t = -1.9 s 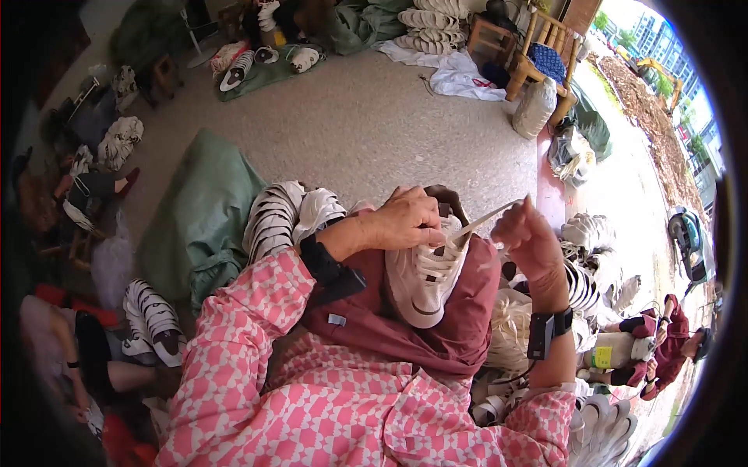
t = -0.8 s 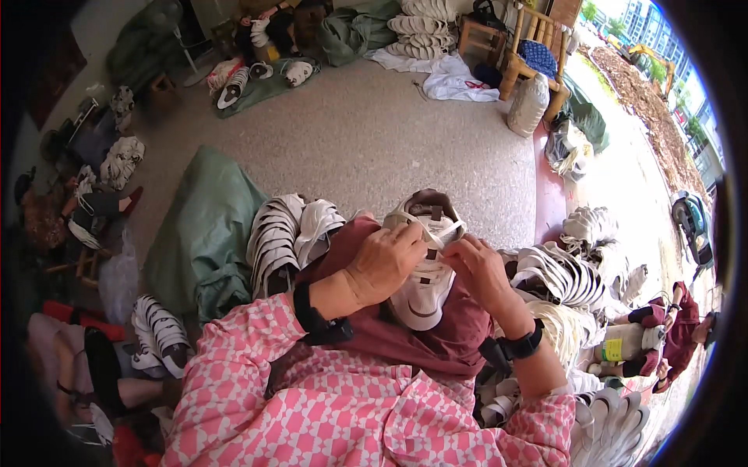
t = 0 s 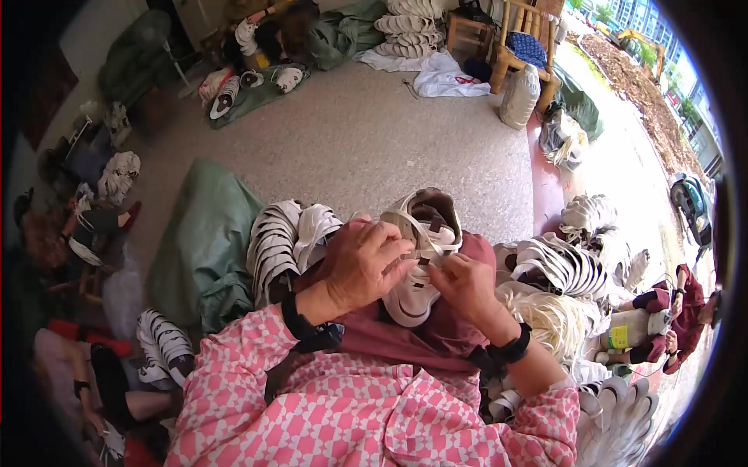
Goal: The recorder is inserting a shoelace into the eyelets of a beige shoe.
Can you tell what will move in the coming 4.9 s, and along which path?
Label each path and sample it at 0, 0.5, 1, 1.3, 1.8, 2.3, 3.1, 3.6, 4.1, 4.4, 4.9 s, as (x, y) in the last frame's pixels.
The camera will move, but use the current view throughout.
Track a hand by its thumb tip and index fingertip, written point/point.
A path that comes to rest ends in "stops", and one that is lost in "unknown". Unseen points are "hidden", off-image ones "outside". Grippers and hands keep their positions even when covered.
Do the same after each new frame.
cream shoelace: (425, 250) (424, 239) (430, 232) (428, 243) (428, 238) (424, 233) (413, 229) stops
left hand: (411, 265)/(409, 248) (415, 235)/(407, 230) (417, 227)/(419, 215) (423, 225)/(427, 219) (406, 234)/(409, 220) (325, 190)/(330, 178) (305, 172)/(315, 155) (271, 187)/(275, 172) (272, 199)/(275, 183) (269, 205)/(273, 191) (269, 198)/(274, 182)
right hand: (430, 275)/(446, 276) (440, 245)/(447, 240) (456, 235)/(457, 220) (454, 236)/(447, 224) (460, 240)/(470, 243) (517, 245)/(521, 237) (490, 225)/(486, 220) (529, 249)/(520, 256) (527, 248)/(513, 243) (479, 251)/(466, 254) (474, 223)/(470, 233)

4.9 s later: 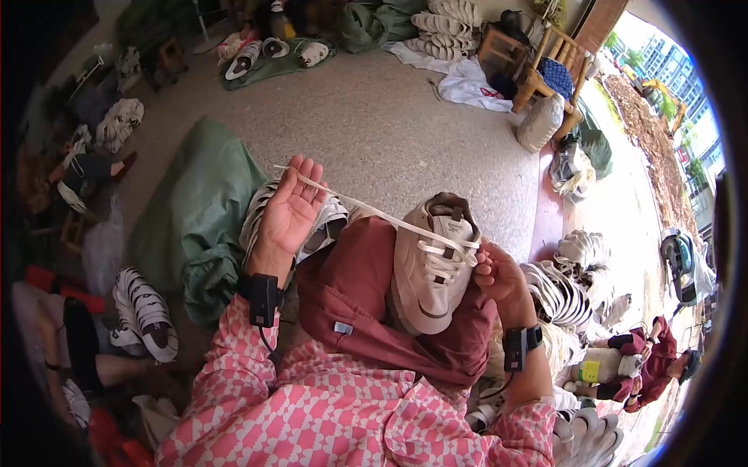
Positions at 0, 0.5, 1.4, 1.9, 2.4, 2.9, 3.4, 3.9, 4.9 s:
cream shoelace: (428, 235) (427, 233) (431, 240) (435, 241) (447, 246) (446, 250) (443, 258) (439, 256) (439, 247)
left hand: (288, 173)/(296, 158) (286, 168)/(295, 151) (310, 154)/(329, 146) (361, 157)/(374, 159) (413, 228)/(413, 240) (417, 228)/(412, 240) (458, 235)/(459, 232) (455, 243)/(459, 239) (420, 199)/(432, 182)
right hand: (488, 239)/(483, 248) (486, 241)/(484, 251) (501, 239)/(493, 240) (545, 252)/(545, 241) (551, 275)/(550, 269) (538, 266)/(533, 262) (476, 249)/(469, 253) (465, 248)/(464, 253) (485, 249)/(482, 240)

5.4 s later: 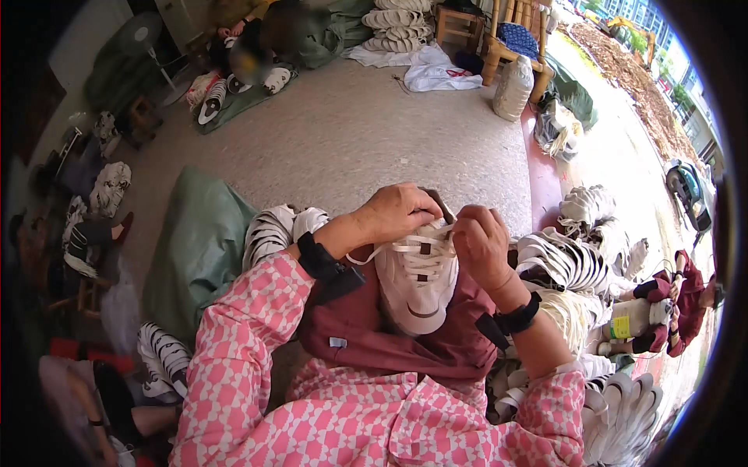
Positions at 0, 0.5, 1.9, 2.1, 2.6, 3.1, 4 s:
left hand: (431, 221)/(436, 215) (393, 234)/(408, 216) (410, 249)/(398, 237) (395, 259)/(386, 246) (401, 243)/(394, 235) (387, 244)/(399, 224) (387, 237)/(384, 227)
right hand: (457, 232)/(456, 227) (482, 230)/(479, 214) (468, 202)/(473, 203) (489, 206)/(492, 208) (471, 242)/(458, 232) (461, 240)/(460, 226) (462, 243)/(467, 233)

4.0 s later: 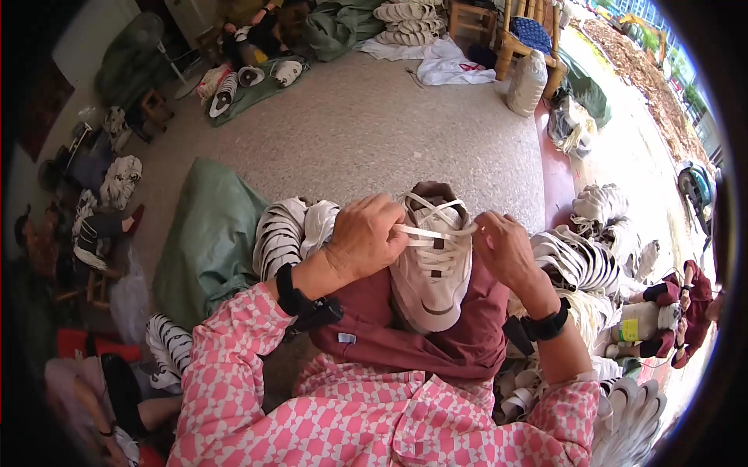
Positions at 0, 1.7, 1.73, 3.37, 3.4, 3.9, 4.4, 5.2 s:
beige shoe upper: hidden hidden hidden (290, 106) (286, 110) (417, 248) (425, 261) (427, 275)
left hand: (399, 232)/(396, 222) (410, 262)/(406, 242) (411, 262)/(407, 241) (274, 116)/(329, 112) (276, 114)/(337, 114) (424, 167)/(432, 179) (447, 183)/(439, 192) (449, 236)/(435, 209)
right hand: (475, 239)/(480, 230) (467, 258)/(484, 240) (468, 258)/(487, 241) (568, 248)/(544, 238) (558, 243)/(537, 234) (443, 227)/(440, 210) (458, 190)/(446, 179) (509, 230)/(491, 224)

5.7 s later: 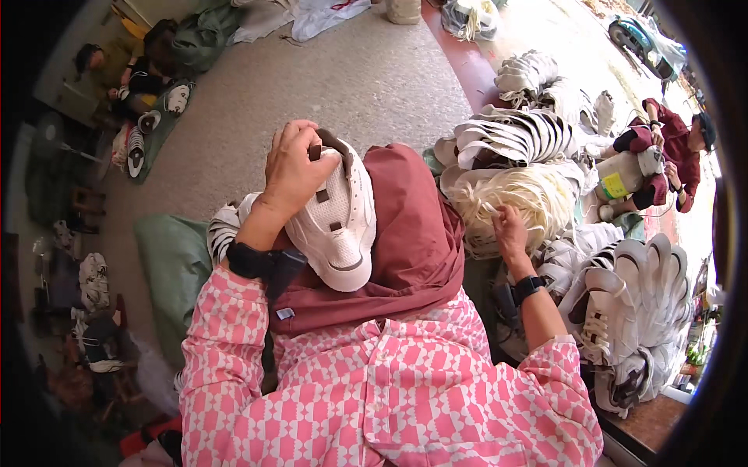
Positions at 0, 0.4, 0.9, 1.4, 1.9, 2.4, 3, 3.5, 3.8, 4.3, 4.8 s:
beige shoe upper: (334, 212) (331, 213) (336, 207) (336, 207) (336, 207) (340, 204) (341, 202) (341, 193) stops
cream shoelace: hidden (504, 180) (332, 224) (322, 225) (349, 268) (363, 265) (361, 263) (363, 254) (362, 254) (368, 259) (369, 259)
left hand: (332, 157)/(314, 149) (329, 169)/(318, 140) (263, 291)/(273, 299) (159, 294)/(166, 296) (137, 290)/(143, 276) (341, 176)/(319, 126) (305, 162)/(293, 129) (327, 221)/(328, 210) (345, 225)/(344, 210) (344, 223)/(342, 216) (344, 224)/(342, 216)
right hand: (496, 217)/(498, 212) (522, 157)/(515, 161) (450, 149)/(436, 167) (569, 145)/(560, 136) (606, 161)/(605, 151) (359, 135)/(349, 127) (356, 126)/(351, 133) (390, 210)/(388, 203) (371, 219)/(371, 212) (371, 223)/(369, 218) (372, 224)/(370, 220)

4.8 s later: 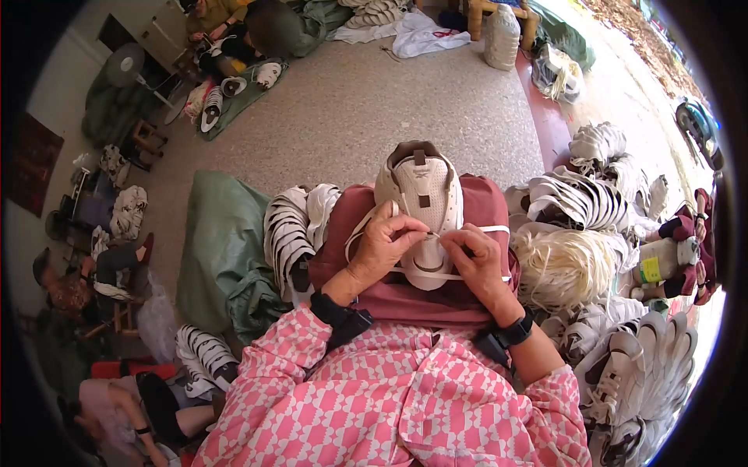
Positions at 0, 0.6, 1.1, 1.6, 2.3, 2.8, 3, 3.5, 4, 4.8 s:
cream shoelace: (435, 276) (435, 276) (435, 275) (435, 275) (424, 237) (425, 232) stops
left hand: (422, 236)/(423, 229) (423, 236)/(424, 228) (418, 236)/(417, 229) (414, 236)/(412, 228) (245, 232)/(250, 233) (231, 245)/(237, 238) (213, 271)/(218, 270) (227, 248)/(219, 236) (401, 238)/(401, 238) (406, 232)/(401, 238)
right hand: (447, 244)/(447, 239) (449, 246)/(445, 241) (445, 238)/(447, 225) (448, 244)/(446, 233) (571, 285)/(568, 282) (660, 272)/(662, 252) (652, 266)/(650, 248) (617, 248)/(613, 241) (457, 241)/(458, 237) (447, 230)/(447, 241)

